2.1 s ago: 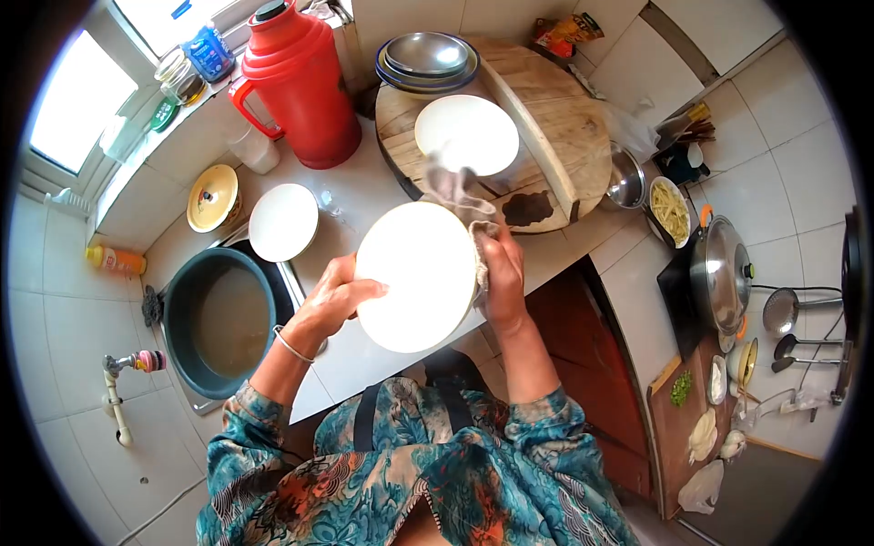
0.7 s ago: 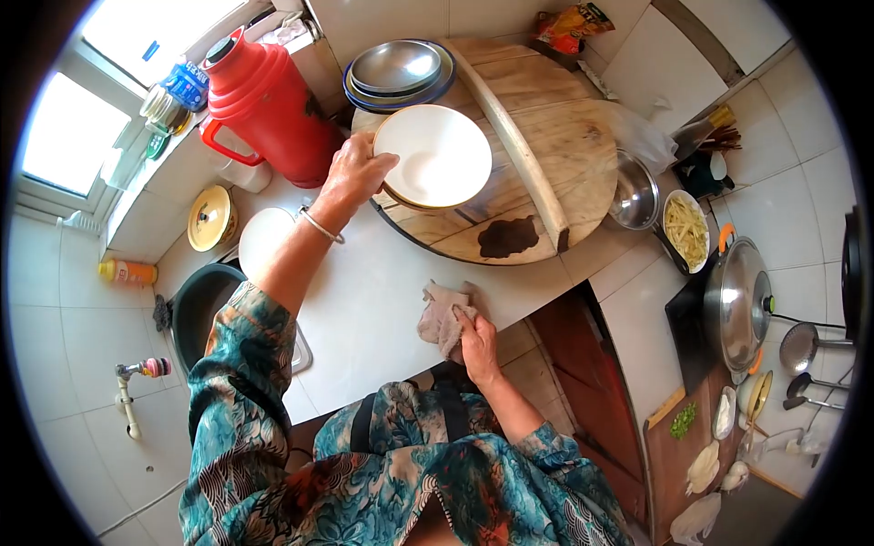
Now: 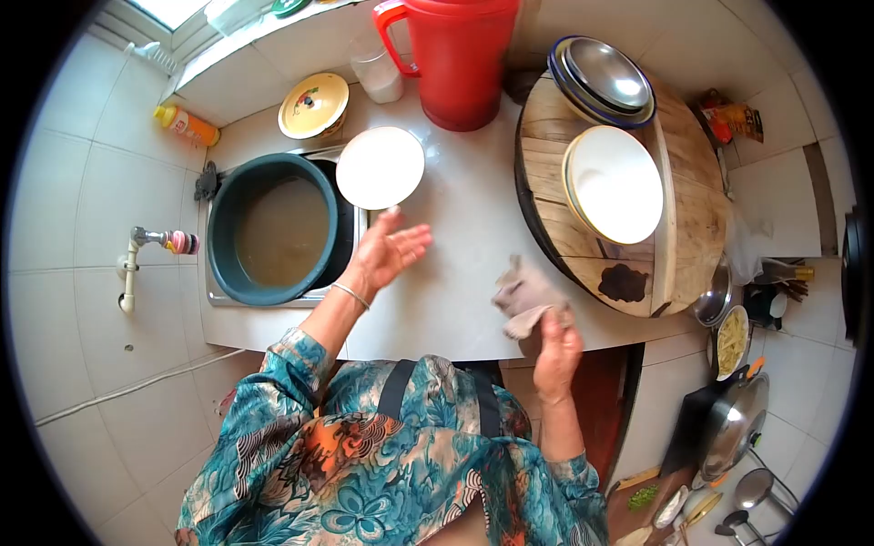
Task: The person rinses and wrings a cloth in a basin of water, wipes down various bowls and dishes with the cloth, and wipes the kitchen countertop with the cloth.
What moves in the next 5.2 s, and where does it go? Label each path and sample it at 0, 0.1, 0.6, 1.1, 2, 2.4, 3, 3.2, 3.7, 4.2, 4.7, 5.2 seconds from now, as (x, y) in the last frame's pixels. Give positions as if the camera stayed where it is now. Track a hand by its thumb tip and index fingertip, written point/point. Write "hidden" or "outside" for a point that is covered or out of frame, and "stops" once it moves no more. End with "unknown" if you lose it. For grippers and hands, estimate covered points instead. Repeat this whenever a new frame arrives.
brownish-pink dishcloth: (529, 299) (537, 268) (402, 218) (252, 233) (314, 225) (347, 220) (350, 235) (364, 210) (328, 264) (386, 240) (286, 195) (333, 286)
white bowl with orange-yellow rim: (380, 168) (380, 168) (307, 181) (249, 218) (303, 253) (277, 220) (297, 208) (287, 205) (306, 231) (259, 203) (274, 269) (311, 220)
left hand: (396, 209)/(407, 218) (372, 198)/(382, 203) (300, 215)/(311, 193) (269, 234)/(240, 199) (288, 215)/(299, 195) (272, 222)/(276, 186) (282, 202)/(276, 171) (278, 206)/(270, 175) (304, 234)/(301, 183) (244, 186)/(241, 146) (276, 239)/(283, 170) (265, 211)/(273, 175)
right hand: (550, 314)/(536, 306) (554, 292)/(541, 281) (440, 207)/(438, 190) (253, 200)/(257, 198) (318, 194)/(320, 172) (356, 205)/(366, 177) (361, 225)/(375, 204) (353, 217)/(382, 186) (319, 252)/(309, 227) (397, 217)/(394, 211) (307, 226)/(290, 188) (349, 221)/(374, 200)

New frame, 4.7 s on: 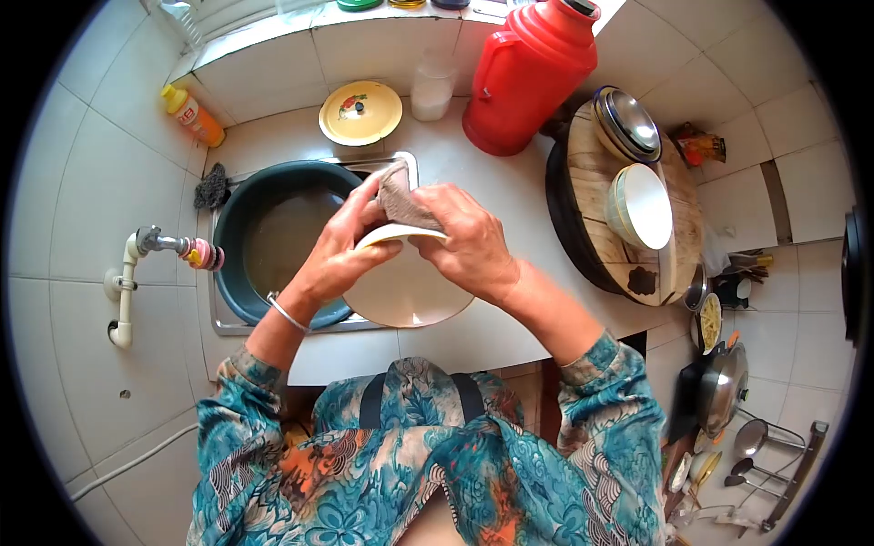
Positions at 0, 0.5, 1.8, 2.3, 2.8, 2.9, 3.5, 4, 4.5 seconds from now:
brownish-pink dishcloth: (402, 199) (430, 297) (530, 235) (518, 233) (526, 233) (527, 234) (515, 240) stops
white bowl with orange-yellow rim: (407, 277) (437, 226) (474, 253) (467, 252) (462, 247) (463, 249) (456, 259) stops
left hand: (398, 245)/(390, 173) (388, 213)/(378, 177) (429, 290)/(452, 238) (416, 272)/(450, 231) (344, 241)/(340, 220) (329, 244)/(324, 233) (410, 275)/(439, 241) (388, 281)/(394, 245) (304, 243)/(318, 220)
right hand: (421, 234)/(415, 192) (457, 231)/(468, 213) (504, 256)/(513, 225) (494, 252)/(502, 225) (502, 255)/(509, 230) (496, 258)/(503, 237) (489, 260)/(500, 234) (487, 261)/(497, 236) (486, 258)/(495, 242)

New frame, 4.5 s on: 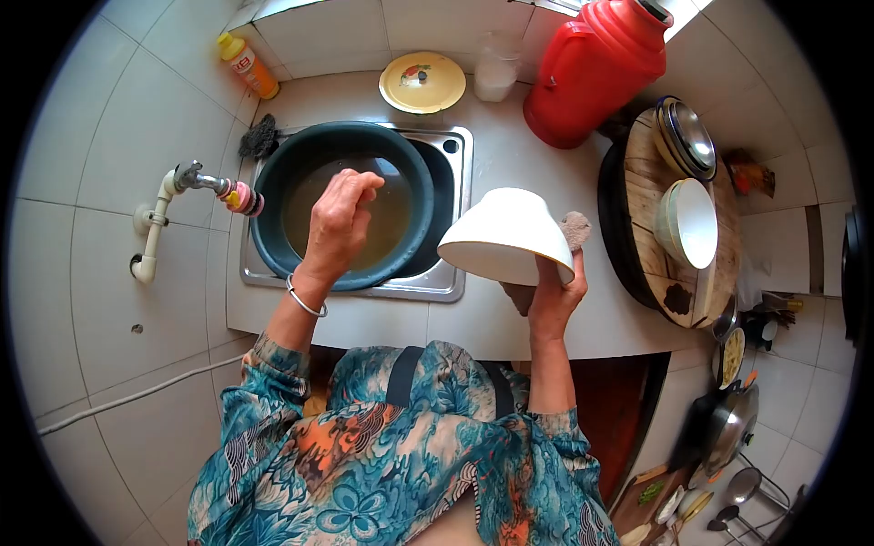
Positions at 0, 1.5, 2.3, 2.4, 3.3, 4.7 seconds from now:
brownish-pink dishcloth: (574, 231) (575, 168) (629, 334) (641, 336) (639, 339) (687, 415)
white bowl with orange-yellow rim: (507, 239) (488, 212) (657, 234) (692, 225) (692, 215) (697, 243)
left hand: (357, 199)/(378, 177) (498, 232)/(495, 243) (660, 246)/(659, 225) (698, 232)/(691, 211) (696, 211)/(685, 197) (714, 222)/(709, 210)
right hand: (545, 245)/(553, 231) (551, 218)/(581, 166) (669, 318)/(652, 303) (666, 333)/(650, 328) (642, 353)/(639, 346) (691, 382)/(687, 377)

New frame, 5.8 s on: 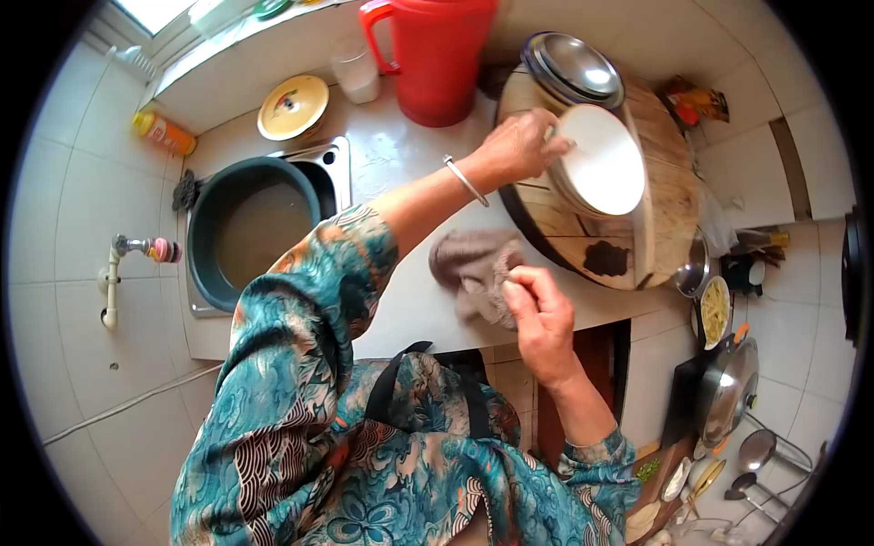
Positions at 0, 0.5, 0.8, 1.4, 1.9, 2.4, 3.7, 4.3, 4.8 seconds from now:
brownish-pink dishcloth: (477, 273) (412, 117) (381, 146) (386, 128) (426, 139) (471, 182) (500, 153) (451, 202) (408, 248)
white bowl with orange-yellow rim: (599, 160) (621, 167) stops
left hand: (566, 147)/(548, 131) (350, 170)/(350, 164) (397, 170)/(392, 138) (382, 122)/(366, 113) (423, 139)/(413, 119) (470, 202)/(472, 185) (521, 126)/(527, 111) (433, 279)/(446, 272) (380, 285)/(395, 261)
right hand: (512, 286)/(510, 278) (452, 88)/(444, 81) (486, 214)/(496, 189) (515, 239)/(511, 217) (516, 236)/(510, 216) (512, 234)/(507, 213) (514, 232)/(509, 213) (513, 232)/(508, 225) (508, 228)/(504, 225)

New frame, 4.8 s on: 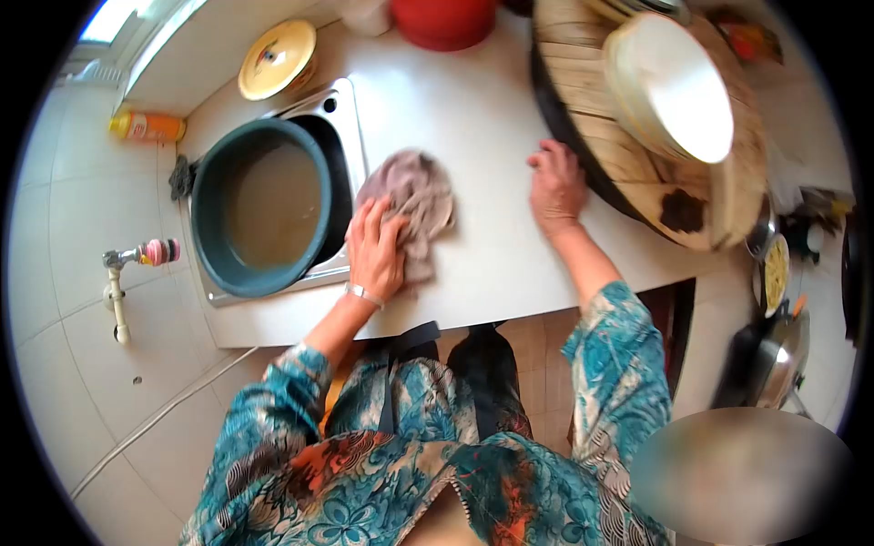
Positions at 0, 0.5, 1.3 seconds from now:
brownish-pink dishcloth: (414, 205) (437, 302) (417, 316)
left hand: (389, 251)/(402, 221) (411, 314)/(420, 299) (494, 176)/(478, 123)
right hand: (540, 169)/(534, 165) (567, 282)/(554, 264) (660, 269)/(660, 249)

